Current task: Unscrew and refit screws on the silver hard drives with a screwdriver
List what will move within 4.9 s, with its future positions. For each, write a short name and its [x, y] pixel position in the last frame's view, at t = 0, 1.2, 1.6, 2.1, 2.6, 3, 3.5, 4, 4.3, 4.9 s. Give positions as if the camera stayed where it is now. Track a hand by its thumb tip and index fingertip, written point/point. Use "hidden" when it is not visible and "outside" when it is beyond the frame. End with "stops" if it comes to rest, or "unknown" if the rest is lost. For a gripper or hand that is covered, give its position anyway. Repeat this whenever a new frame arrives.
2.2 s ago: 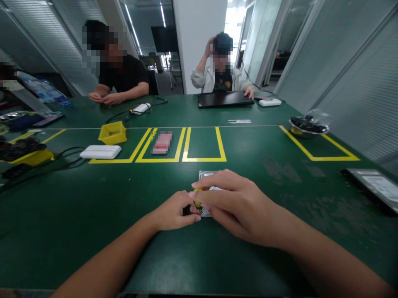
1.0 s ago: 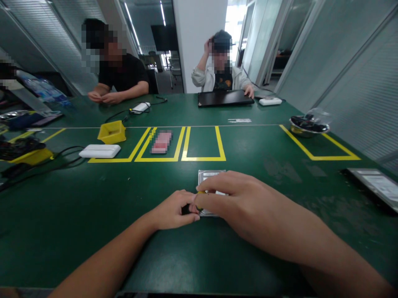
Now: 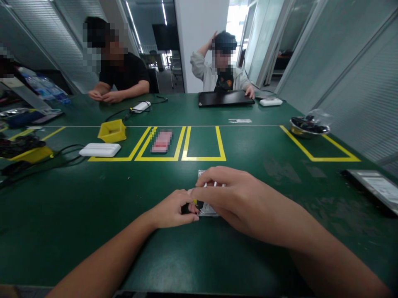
left hand: [198, 217]/[196, 214] [197, 217]/[194, 212] [197, 216]/[197, 212] [196, 216]/[199, 203] [196, 214]/[201, 197] [196, 215]/[202, 195] [195, 214]/[199, 202] [196, 213]/[201, 197] [196, 214]/[201, 200] [197, 213]/[201, 201]
right hand: [211, 199]/[201, 210] [195, 204]/[200, 202] [196, 199]/[195, 200] [200, 200]/[186, 199] [202, 202]/[192, 205] [204, 203]/[192, 207] [202, 198]/[192, 203] [204, 199]/[189, 203] [198, 199]/[192, 200] [201, 201]/[183, 201]

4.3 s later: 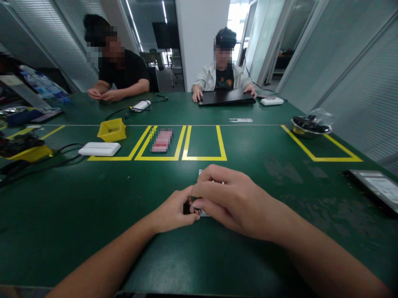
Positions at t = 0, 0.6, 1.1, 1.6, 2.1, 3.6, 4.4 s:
left hand: [197, 216]/[203, 201] [199, 214]/[202, 202] [200, 214]/[206, 194] [198, 212]/[206, 193] [198, 213]/[207, 191] [200, 213]/[204, 201] [196, 215]/[200, 209]
right hand: [200, 202]/[194, 203] [203, 205]/[185, 204] [198, 207]/[192, 207] [197, 210]/[190, 206] [199, 208]/[189, 209] [203, 203]/[188, 205] [203, 200]/[193, 210]

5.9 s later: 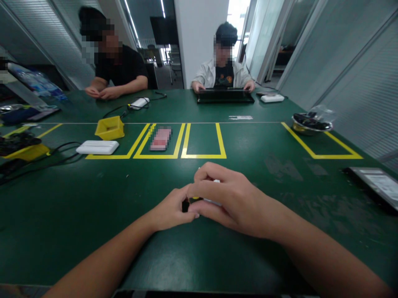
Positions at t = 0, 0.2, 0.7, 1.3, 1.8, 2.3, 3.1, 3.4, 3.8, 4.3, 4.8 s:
left hand: [198, 213]/[205, 193] [199, 212]/[203, 197] [198, 213]/[203, 197] [198, 214]/[200, 200] [198, 213]/[201, 199] [198, 213]/[200, 199] [198, 211]/[206, 191] [198, 213]/[203, 196] [197, 212]/[199, 204] [196, 213]/[197, 207] [196, 213]/[203, 198]
right hand: [196, 208]/[186, 200] [202, 202]/[186, 202] [203, 203]/[191, 204] [198, 206]/[195, 200] [196, 207]/[193, 199] [198, 205]/[195, 203] [200, 206]/[189, 206] [203, 202]/[191, 207] [204, 203]/[190, 209] [205, 198]/[187, 197] [202, 203]/[189, 204]

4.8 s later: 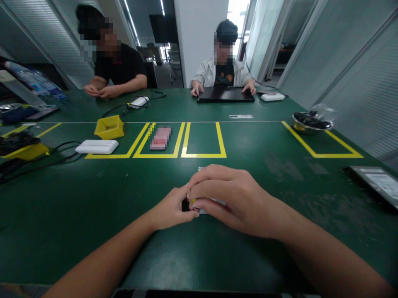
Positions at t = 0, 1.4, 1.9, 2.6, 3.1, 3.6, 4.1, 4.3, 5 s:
yellow and black screwdriver: [193, 199] [194, 198] [198, 199] [196, 197] [197, 196] [197, 198] [198, 196] [198, 195] [244, 156]
left hand: [196, 212]/[203, 197] [198, 212]/[200, 199] [198, 212]/[202, 198] [197, 213]/[198, 202] [197, 213]/[199, 201] [196, 213]/[197, 204] [196, 212]/[201, 200] [196, 212]/[200, 201] [190, 214]/[197, 205]
right hand: [201, 203]/[189, 204] [203, 203]/[190, 202] [204, 204]/[191, 203] [204, 199]/[194, 199] [203, 198]/[196, 199] [205, 198]/[196, 201] [204, 201]/[194, 198] [205, 201]/[192, 198] [240, 159]/[238, 156]

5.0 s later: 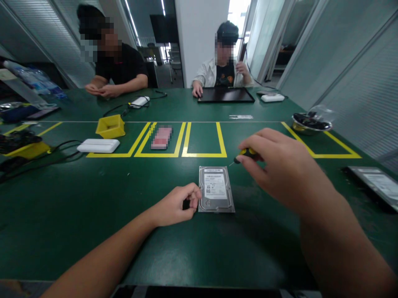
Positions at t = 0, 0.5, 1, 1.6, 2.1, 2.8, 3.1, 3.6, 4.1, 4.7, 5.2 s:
yellow and black screwdriver: [246, 155] [242, 153] [244, 163] [251, 167] stops
left hand: [193, 211]/[200, 202] [194, 209]/[197, 202] [194, 208]/[196, 204] [184, 193]/[188, 194] [137, 171]/[135, 166] [127, 169]/[128, 167] [124, 171]/[127, 168] [126, 171]/[129, 168] [129, 170]/[130, 169] [131, 171]/[133, 171] unknown
right hand: [243, 157]/[241, 154] [246, 153]/[248, 148] [251, 173]/[248, 166] [254, 176]/[257, 173] [251, 173]/[258, 172] stops

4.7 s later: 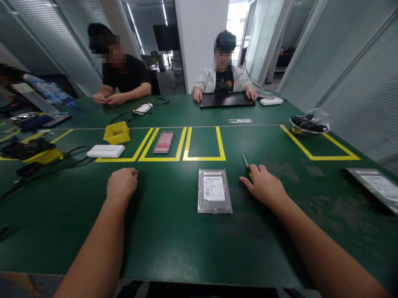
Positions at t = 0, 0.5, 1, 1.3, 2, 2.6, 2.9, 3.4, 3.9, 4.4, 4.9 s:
right hand: [242, 176]/[251, 172] [242, 177]/[250, 174] [242, 177]/[251, 173] [243, 178]/[252, 173] [246, 181]/[250, 174] [239, 219]/[226, 188] [238, 218]/[225, 187] [231, 217]/[220, 186] [225, 216]/[214, 186] [224, 216]/[214, 186] [227, 220]/[217, 187]

